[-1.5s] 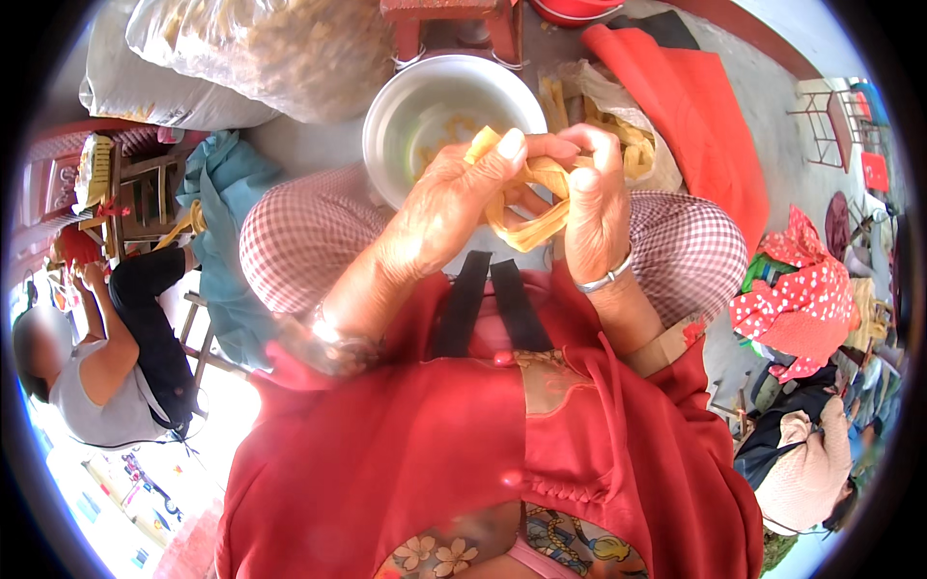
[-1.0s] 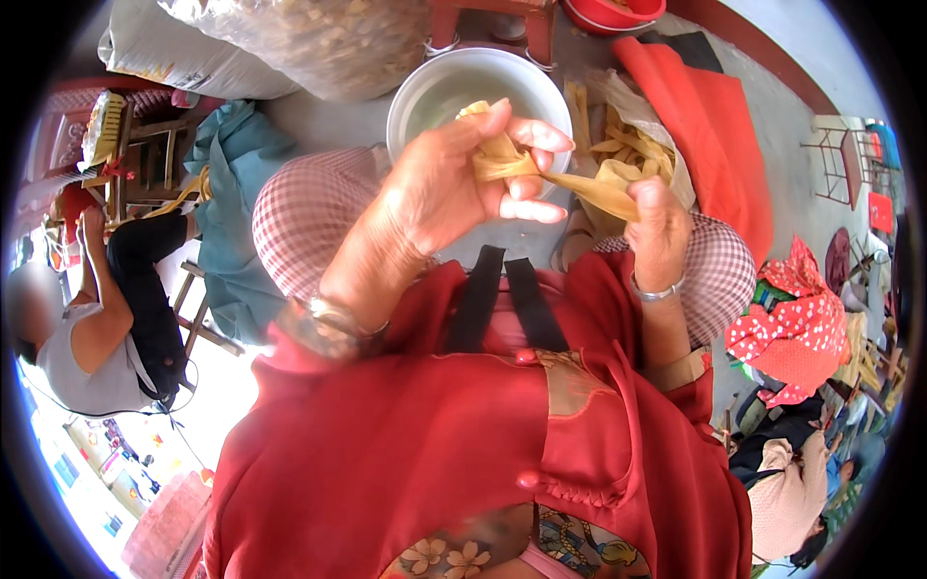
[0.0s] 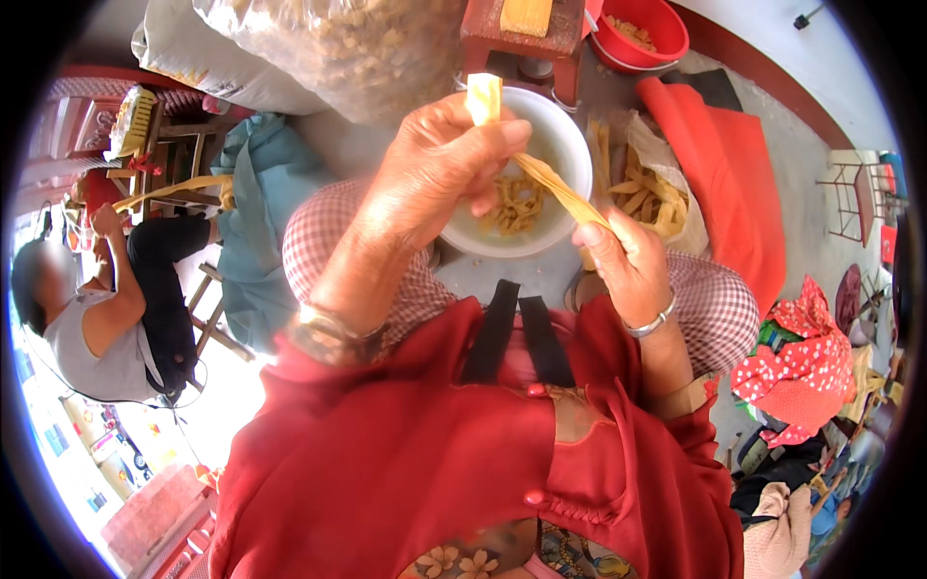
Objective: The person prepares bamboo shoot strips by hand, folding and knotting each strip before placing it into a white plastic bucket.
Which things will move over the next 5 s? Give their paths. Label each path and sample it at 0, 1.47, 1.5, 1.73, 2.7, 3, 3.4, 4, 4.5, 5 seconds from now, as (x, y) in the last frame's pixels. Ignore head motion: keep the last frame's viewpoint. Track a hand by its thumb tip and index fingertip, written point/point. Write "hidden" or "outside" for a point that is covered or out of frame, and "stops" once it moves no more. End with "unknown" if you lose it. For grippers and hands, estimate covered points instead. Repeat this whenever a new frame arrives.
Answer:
long yellow bamboo shoot strip: (558, 185) (625, 186) (617, 196) (586, 251) (639, 242) (627, 217) (654, 192) (633, 192) (656, 158) (582, 173)
left hand: (523, 130)/(522, 140) (518, 139)/(506, 146) (525, 159)/(518, 165) (616, 218)/(601, 246) (642, 203)/(641, 191) (633, 172)/(628, 164) (663, 201)/(684, 139) (638, 106)/(683, 145) (550, 48)/(626, 89) (576, 139)/(567, 144)
right hand: (589, 229)/(586, 241) (528, 168)/(531, 168) (508, 191)/(511, 188) (440, 309)/(446, 303) (647, 192)/(620, 220) (667, 182)/(635, 196) (683, 172)/(664, 183) (682, 143)/(659, 125) (697, 178)/(682, 191) (590, 191)/(583, 185)

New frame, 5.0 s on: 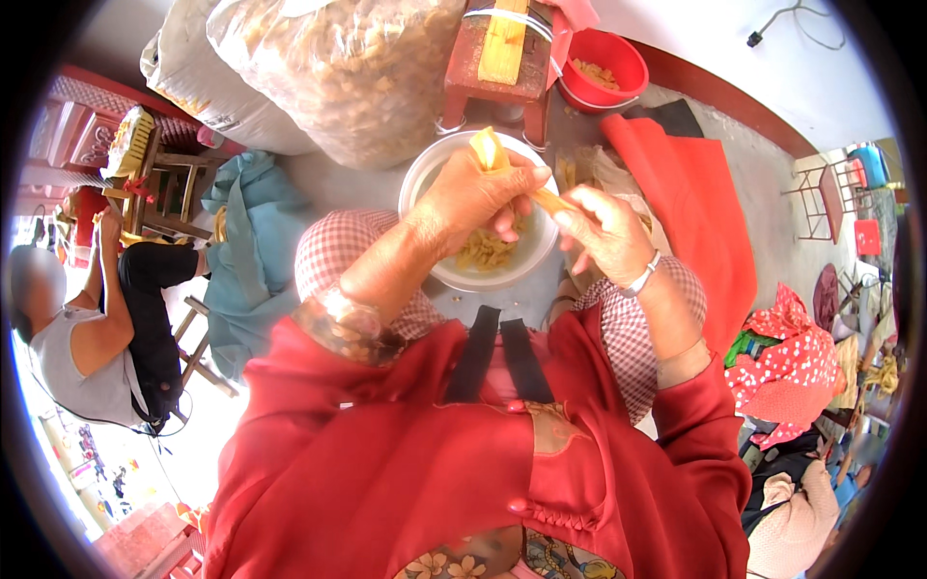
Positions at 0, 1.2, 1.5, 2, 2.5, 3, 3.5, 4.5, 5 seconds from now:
long yellow bamboo shoot strip: (550, 201) (524, 44) (572, 63) (561, 153) (616, 177) (609, 189) (613, 184) (616, 192) (615, 196)
left hand: (543, 171)/(536, 177) (470, 21)/(463, 24) (475, 68)/(459, 82) (596, 193)/(597, 217) (615, 166)/(611, 178) (611, 182)/(611, 171) (619, 168)/(621, 160) (632, 208)/(620, 159) (624, 163)/(622, 173)
right hand: (558, 216)/(551, 212) (541, 51)/(555, 69) (584, 75)/(578, 100) (582, 164)/(577, 190) (645, 149)/(626, 164) (615, 179)/(604, 194) (627, 179)/(611, 193) (633, 186)/(610, 204) (627, 188)/(616, 187)

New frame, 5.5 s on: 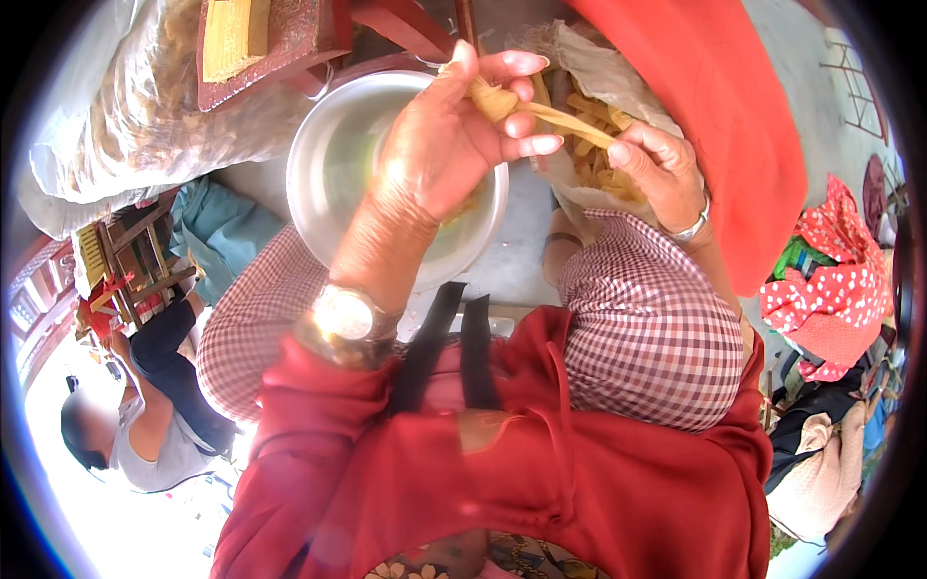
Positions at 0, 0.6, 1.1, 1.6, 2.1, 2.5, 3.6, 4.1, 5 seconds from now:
long yellow bamboo shoot strip: (565, 122) (544, 128) (540, 131) (547, 139) (551, 145) (555, 153) outside (393, 105) (370, 113)
left hand: (453, 39)/(537, 66) (512, 86)/(535, 109) (451, 100)/(472, 108) (409, 95)/(432, 94) (433, 110)/(465, 105) (428, 117)/(459, 116) unknown
right hand: (614, 147)/(615, 161) (578, 159)/(593, 160) (608, 160)/(606, 161) (667, 187)/(677, 179) (648, 175)/(638, 158) (676, 187)/(681, 183) (714, 175)/(722, 169) (667, 180)/(671, 181) (664, 180)/(669, 176)

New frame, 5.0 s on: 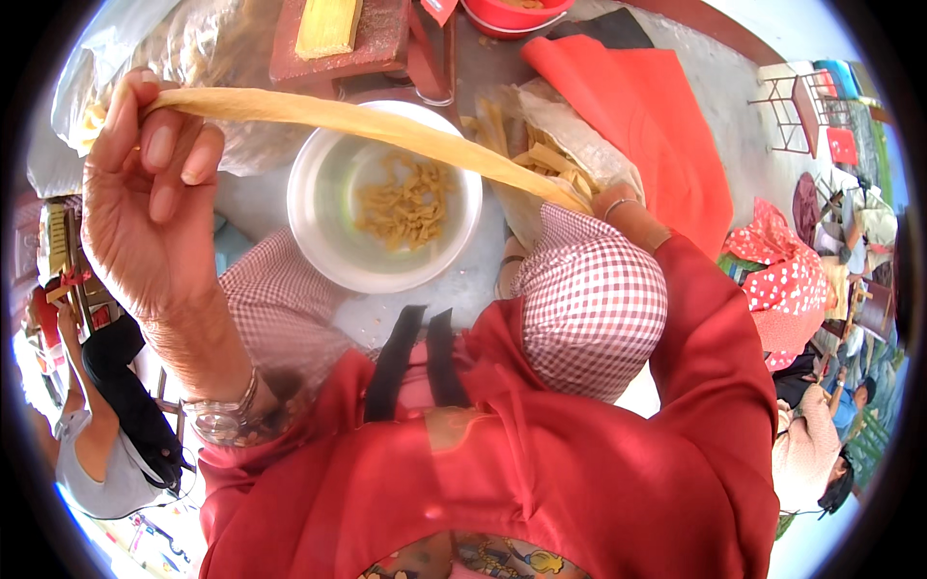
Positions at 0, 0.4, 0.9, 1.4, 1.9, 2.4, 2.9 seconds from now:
long yellow bamboo shoot strip: (391, 129) (373, 120) (303, 149) (426, 189) outside outside (369, 100)
left hand: (114, 113)/(150, 80) (57, 145)/(87, 101) unknown
right hand: (599, 211)/(603, 209) (613, 209)/(613, 207) (677, 130)/(666, 119) (472, 180)/(481, 223) outside outside outside/(332, 6)

